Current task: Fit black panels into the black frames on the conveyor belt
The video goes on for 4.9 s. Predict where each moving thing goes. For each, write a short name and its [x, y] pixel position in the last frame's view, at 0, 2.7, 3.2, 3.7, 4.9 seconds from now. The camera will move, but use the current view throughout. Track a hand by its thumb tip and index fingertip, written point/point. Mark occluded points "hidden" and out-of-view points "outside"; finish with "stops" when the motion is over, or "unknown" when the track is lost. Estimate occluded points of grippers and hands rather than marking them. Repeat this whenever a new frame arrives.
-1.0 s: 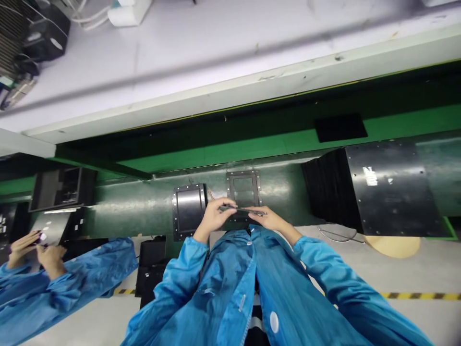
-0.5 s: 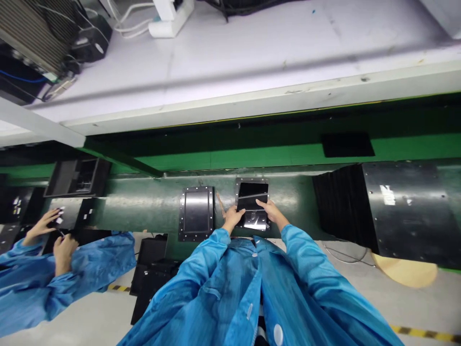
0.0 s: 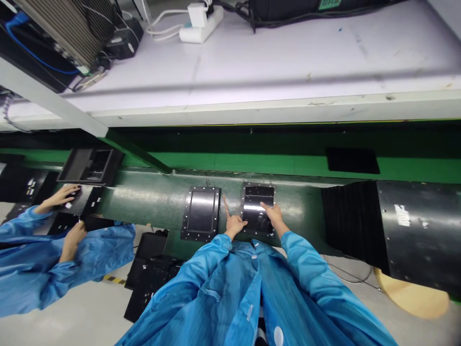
black slotted frame: [258, 210] [258, 210] [258, 210] [258, 210] [283, 221]
black studded cover plate: [201, 212] [201, 212] [202, 209] [215, 210] [286, 216]
left hand: [248, 222]/[243, 224] [250, 192]/[247, 189] [218, 220]/[204, 208] [209, 216]/[207, 209] [270, 221]/[270, 219]
right hand: [260, 203]/[265, 204] [275, 195]/[277, 191] unknown

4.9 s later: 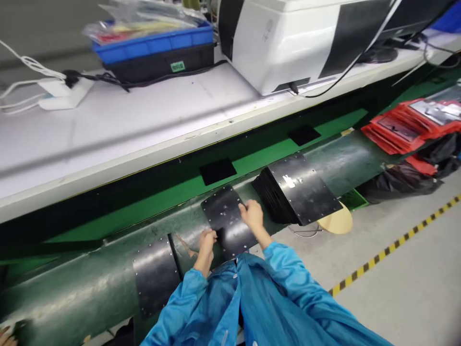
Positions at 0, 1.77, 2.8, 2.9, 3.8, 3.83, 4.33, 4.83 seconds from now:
black studded cover plate: [228, 220] [303, 184] stops
glossy black panel: [218, 171] [218, 171] [218, 171] [218, 171] [181, 178] [181, 179] [204, 227] [215, 222]
black slotted frame: hidden [194, 247] [203, 224] [210, 222] stops
black studded cover plate: [156, 274] [188, 249] [156, 271] [153, 271] [149, 269] stops
right hand: [241, 205]/[245, 209] [187, 239]/[188, 239] [201, 205]/[201, 206] [212, 204]/[213, 204] [227, 206]/[230, 200] [226, 203]/[230, 196] [213, 228]/[212, 232] [219, 214]/[222, 218]

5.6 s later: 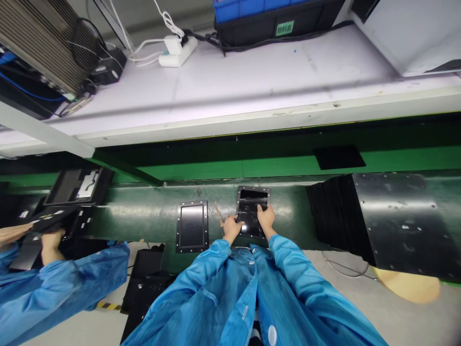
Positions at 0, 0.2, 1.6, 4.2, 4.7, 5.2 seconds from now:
black slotted frame: [254, 212] [254, 212] [254, 212] [248, 215] [259, 215] [286, 212]
black studded cover plate: [192, 226] [192, 226] [192, 226] [249, 212] [259, 212] [285, 209]
left hand: [243, 224]/[238, 220] [241, 226]/[236, 219] [238, 203]/[234, 195] unknown
right hand: [259, 206]/[265, 206] [262, 211]/[269, 206] [264, 200]/[265, 194] [262, 211]/[264, 211] [270, 216]/[277, 209] [288, 220]/[290, 210]

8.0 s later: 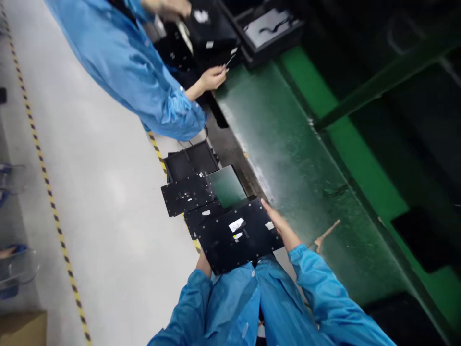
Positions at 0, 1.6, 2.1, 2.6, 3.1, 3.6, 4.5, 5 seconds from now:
glossy black panel: [424, 238] [424, 238] [424, 238] [424, 238] [424, 238] [424, 238] [424, 238] [424, 190]
black slotted frame: hidden hidden [341, 261] [368, 288] [367, 290] [370, 304] [353, 270] [353, 270]
black studded cover plate with stickers: [239, 234] [336, 228] [399, 304] [426, 334] [413, 326] [413, 319] [364, 222] [361, 228]
closed black frame with white label: [241, 240] [291, 206] [311, 220] stops
right hand: [261, 201]/[252, 210] [459, 317]/outside [381, 291]/[365, 280] [387, 305]/[371, 293] [385, 294]/[378, 286] [399, 314]/[392, 299] outside outside

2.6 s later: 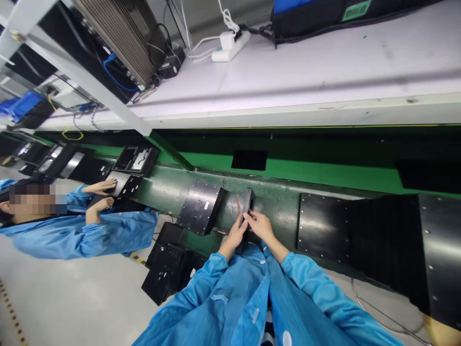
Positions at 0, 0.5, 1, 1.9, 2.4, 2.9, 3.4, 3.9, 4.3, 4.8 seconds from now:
glossy black panel: [249, 160] [249, 160] [249, 160] [249, 160] [227, 154] [224, 145] [242, 197] [252, 201] [254, 200] [251, 205]
black studded cover plate with stickers: [246, 212] [239, 214] [233, 212] [194, 195] stops
left hand: [244, 220]/[244, 213] [240, 217]/[243, 220] [219, 210]/[222, 211] [187, 180]/[187, 182] [228, 163]/[214, 157] [222, 150]/[215, 152] [232, 193]/[222, 197] [238, 199]/[235, 198] [247, 219]/[244, 215] [238, 220]/[233, 216]
right hand: [244, 214]/[247, 215] [238, 211]/[246, 208] [252, 213]/[254, 208] [254, 185]/[248, 168] [248, 178]/[243, 160] [259, 187]/[257, 177] [274, 211]/[277, 199] [290, 209]/[291, 211] [259, 207]/[258, 211] [257, 202]/[261, 204]

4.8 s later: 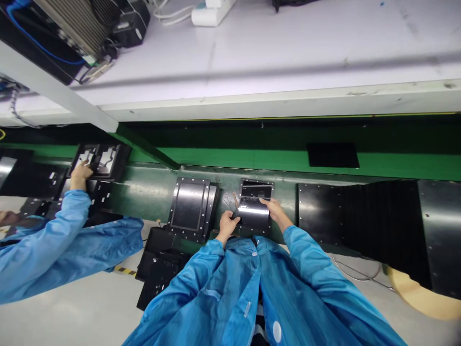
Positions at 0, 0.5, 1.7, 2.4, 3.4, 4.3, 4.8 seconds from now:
black slotted frame: [256, 207] [256, 207] [256, 207] [256, 207] [256, 207] [259, 210] [306, 217]
black studded cover plate with stickers: [189, 206] [189, 206] [189, 206] [189, 206] [230, 219] [261, 209] [312, 216]
left hand: [241, 219]/[234, 216] [241, 219]/[237, 217] [246, 222]/[241, 219] [250, 186]/[246, 182] [228, 219]/[224, 206] [245, 209]/[244, 203] [291, 218]/[291, 213]
right hand: [259, 200]/[263, 200] [263, 205]/[271, 199] [273, 226]/[277, 225] [270, 186]/[273, 184] [245, 212]/[242, 214] [275, 206]/[275, 207] [319, 211]/[326, 219]

